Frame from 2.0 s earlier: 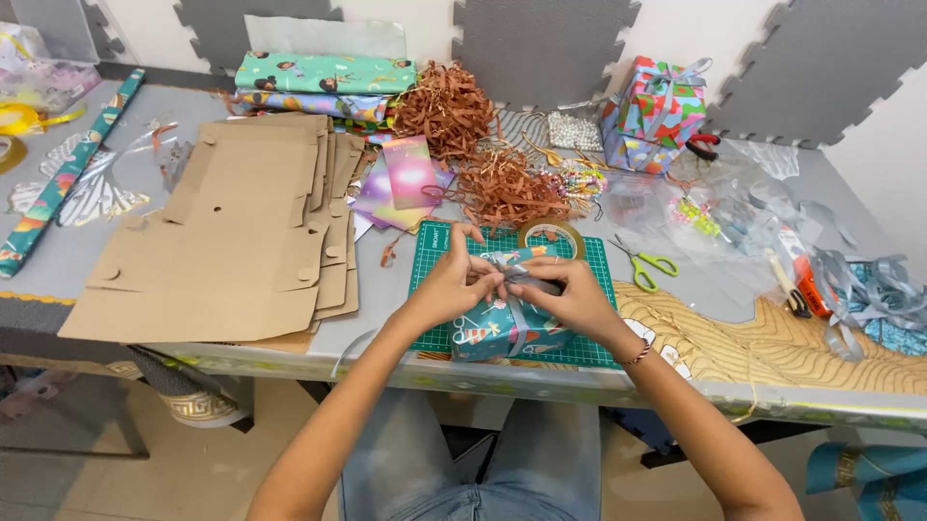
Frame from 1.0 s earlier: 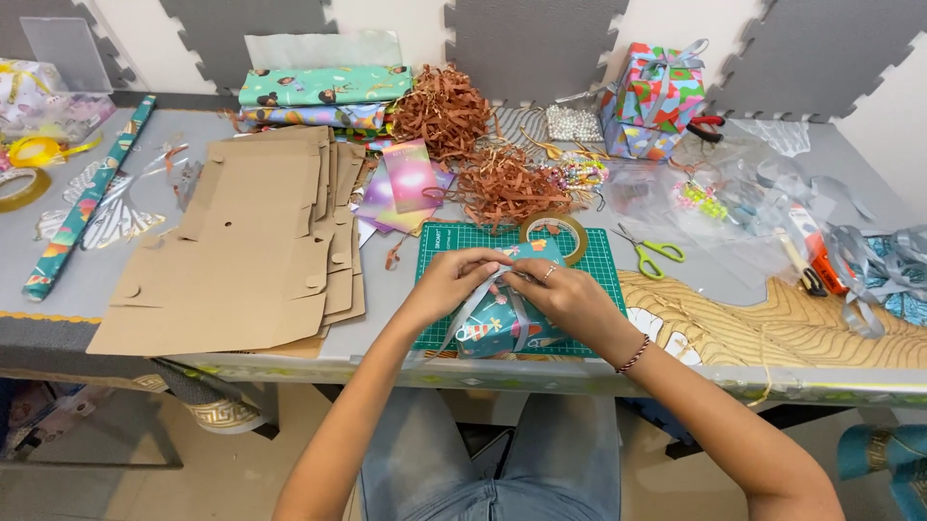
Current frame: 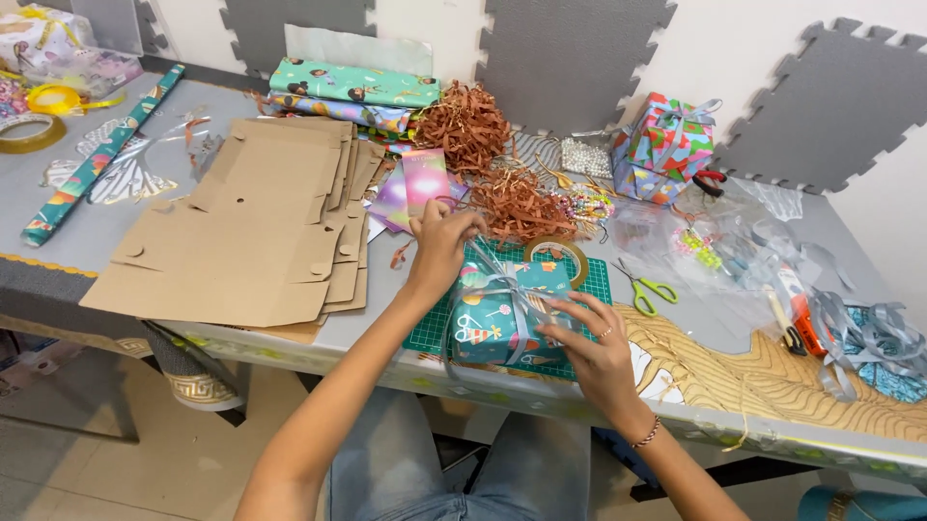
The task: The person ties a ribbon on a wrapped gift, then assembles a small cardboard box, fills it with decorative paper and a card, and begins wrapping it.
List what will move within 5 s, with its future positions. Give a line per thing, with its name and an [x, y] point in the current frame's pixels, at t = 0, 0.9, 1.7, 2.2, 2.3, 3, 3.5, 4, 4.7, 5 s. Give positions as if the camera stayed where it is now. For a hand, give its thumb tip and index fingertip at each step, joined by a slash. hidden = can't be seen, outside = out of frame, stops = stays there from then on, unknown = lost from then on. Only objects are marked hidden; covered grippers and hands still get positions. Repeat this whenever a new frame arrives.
grey satin ribbon: [507, 281] [516, 295] stops
left hand: [475, 226]/[481, 232] [502, 241]/[513, 229] [503, 223]/[500, 223] [511, 217]/[503, 247] [514, 203]/[500, 257] [522, 204]/[499, 250] [488, 176]/[490, 241] [475, 187]/[482, 239] [442, 278]/[446, 282] [414, 344]/[432, 335]
right hand: [554, 334]/[536, 328] [551, 347]/[576, 332] [562, 355]/[561, 368] [565, 349]/[561, 374] [555, 351]/[558, 378] [537, 354]/[556, 383] [568, 372]/[570, 391] [541, 374]/[562, 393] [574, 377]/[588, 355] [584, 378]/[602, 350]

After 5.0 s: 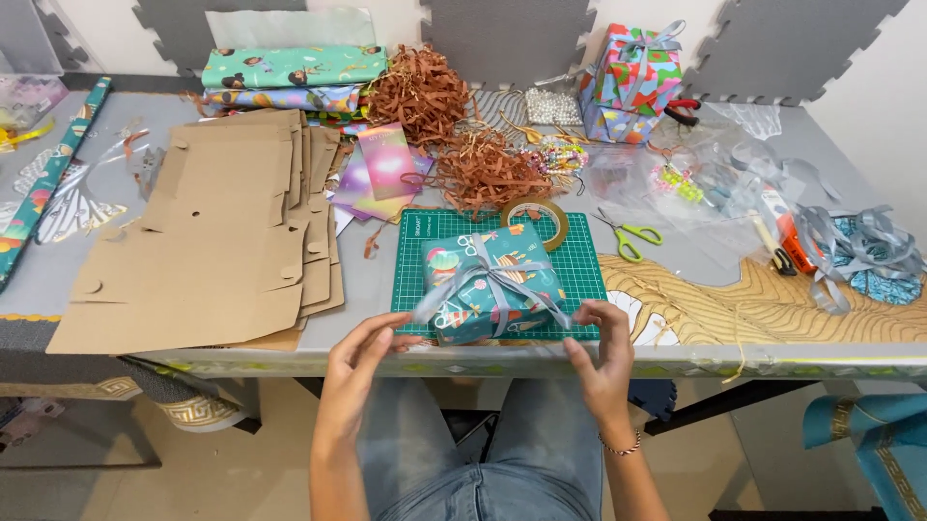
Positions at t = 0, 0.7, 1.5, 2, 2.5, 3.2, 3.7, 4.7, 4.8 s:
teal wrapped gift box: [492, 285] [492, 285] [492, 285] [489, 291] [492, 294] [512, 330] [562, 69] outside outside
grey satin ribbon: [487, 269] [485, 274] [485, 274] [488, 276] [490, 282] [507, 319] [556, 39] outside outside
clear bag of pearl beads: [552, 106] [552, 106] [552, 106] [552, 106] [552, 106] [552, 106] [535, 105] [514, 105] [525, 104]
left hand: [391, 330]/[410, 318] [387, 255]/[382, 232] [366, 234]/[380, 221] [389, 277]/[402, 251] [405, 276]/[414, 253] [427, 282]/[453, 260] [445, 280]/[458, 264] [546, 123]/[549, 105] [534, 130]/[548, 115]
right hand: [570, 335]/[585, 304] [598, 255]/[602, 224] [605, 304]/[610, 283] [579, 256]/[542, 247] [546, 259]/[531, 244] [543, 414]/[554, 347] [536, 97]/[571, 53] [572, 36]/outside [577, 36]/outside

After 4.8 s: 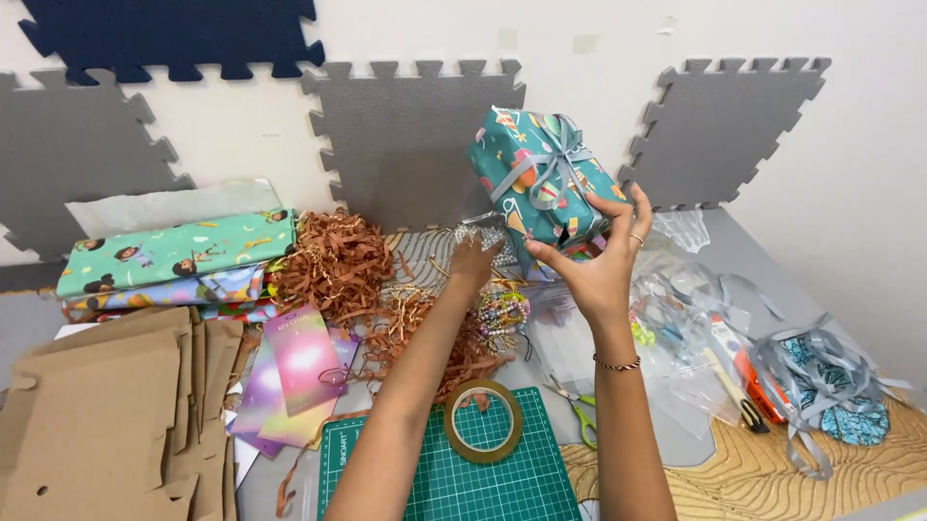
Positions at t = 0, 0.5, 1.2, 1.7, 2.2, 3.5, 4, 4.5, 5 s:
teal wrapped gift box: [545, 177] [547, 230] [610, 179] [612, 165] [593, 177] [537, 233] outside stops
grey satin ribbon: [561, 155] [556, 208] [638, 146] [617, 145] [594, 158] [551, 214] outside stops
clear bag of pearl beads: [475, 236] [466, 255] [475, 250] [489, 247] [478, 242] outside stops
left hand: [489, 262]/[501, 244] [456, 270]/[480, 255] [445, 223]/[443, 236] [463, 230]/[463, 231] [445, 222]/[447, 226] [491, 276]/[506, 246] [487, 255]/[482, 227] [326, 454]/[343, 410] outside/[305, 515]
right hand: [526, 246]/[591, 199] [519, 264]/[566, 222] [550, 239]/[604, 197] [569, 232]/[627, 191] [556, 236]/[610, 194] [553, 259]/[532, 251] [604, 234]/[578, 237] outside outside

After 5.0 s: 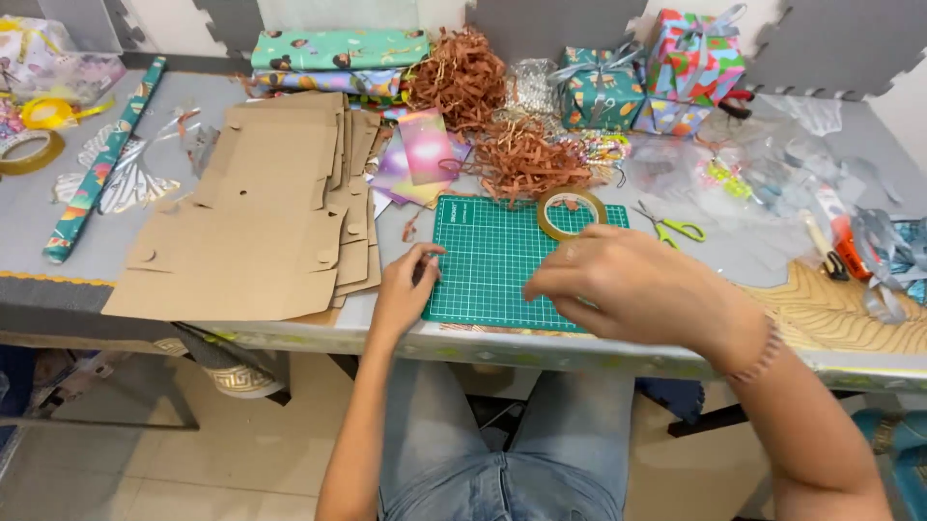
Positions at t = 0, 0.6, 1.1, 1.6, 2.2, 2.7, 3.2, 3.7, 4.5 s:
pink gradient card: [426, 146] [449, 176] [490, 218] [526, 302] [530, 320] stops
pink and yellow beaded keychain: hidden hidden hidden hidden hidden hidden [629, 197] [652, 187] [638, 206]
left hand: [435, 260]/[446, 256] [454, 292]/[468, 288] [451, 276]/[467, 281] [480, 285]/[488, 274] [489, 301]/[497, 284] stops
right hand: [547, 294]/[533, 302] [446, 200]/[440, 193] [529, 259]/[505, 248] [573, 286]/[567, 276] [653, 205]/[647, 202] [636, 196]/[629, 200] [628, 199]/[630, 197] [654, 164]/[659, 164] [634, 195]/[631, 191]

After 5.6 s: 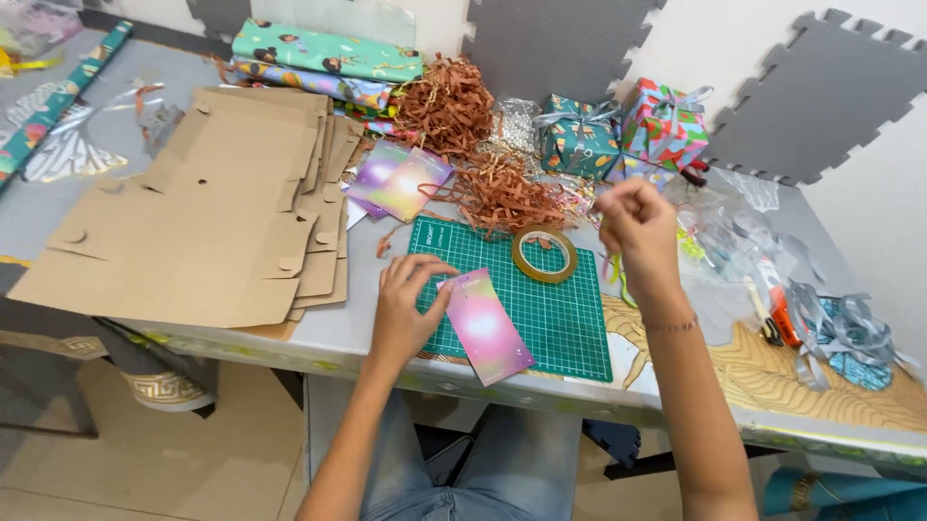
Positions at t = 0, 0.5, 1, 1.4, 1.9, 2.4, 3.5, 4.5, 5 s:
pink gradient card: [484, 327] [479, 317] [479, 317] [479, 317] [479, 317] [479, 317] [490, 301] [504, 299] [509, 288]
pink and yellow beaded keychain: [607, 249] [486, 331] [485, 337] [485, 333] [487, 331] [480, 332] [494, 307] [506, 297] [518, 295]
left hand: [448, 285]/[455, 275] [474, 313]/[483, 330] [468, 316]/[468, 334] [471, 321]/[471, 334] [478, 322]/[475, 340] [472, 319]/[472, 341] [465, 292]/[469, 287] [481, 305]/[484, 318] [476, 279]/[477, 282]
right hand: [603, 196]/[608, 198] [487, 321]/[490, 318] [476, 335]/[478, 323] [476, 337]/[471, 325] [480, 338]/[483, 338] [477, 337]/[477, 338] [495, 314]/[502, 312] [508, 297]/[523, 300] [518, 305]/[518, 300]

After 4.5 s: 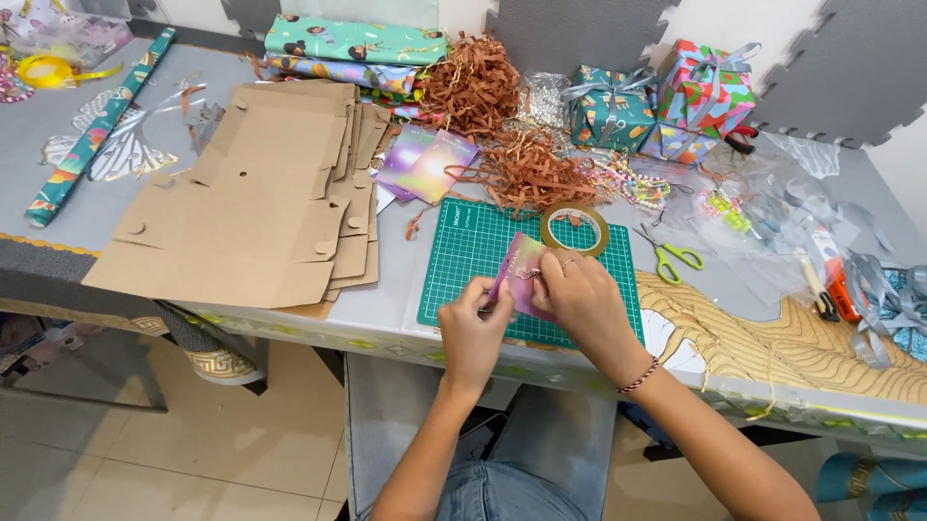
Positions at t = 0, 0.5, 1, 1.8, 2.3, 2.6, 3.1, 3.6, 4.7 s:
pink gradient card: [527, 276] [532, 266] [534, 250] [547, 262] [543, 276] [618, 267] [659, 289] stops
pink and yellow beaded keychain: [529, 275] [541, 271] [542, 273] [547, 286] [537, 296] [601, 289] [637, 300] stops
flat cardboard box blank: [233, 198] [233, 198] [233, 198] [233, 198] [234, 199] [236, 193] [180, 85] [442, 256] [431, 249]
left hand: [504, 283]/[508, 296] [497, 257]/[499, 260] [518, 205]/[521, 197] [513, 295]/[499, 271] [306, 312]/[306, 264] [232, 240]/[238, 261] [101, 77]/[118, 97] [470, 359]/[496, 345] [503, 358]/[502, 356]
right hand: [533, 275]/[549, 278] [542, 282]/[542, 278] [555, 282]/[562, 268] [571, 258]/[569, 252] [568, 273]/[565, 258] [644, 251]/[642, 243] [706, 267]/[706, 253] [650, 332]/[640, 322] [519, 307]/[517, 320]

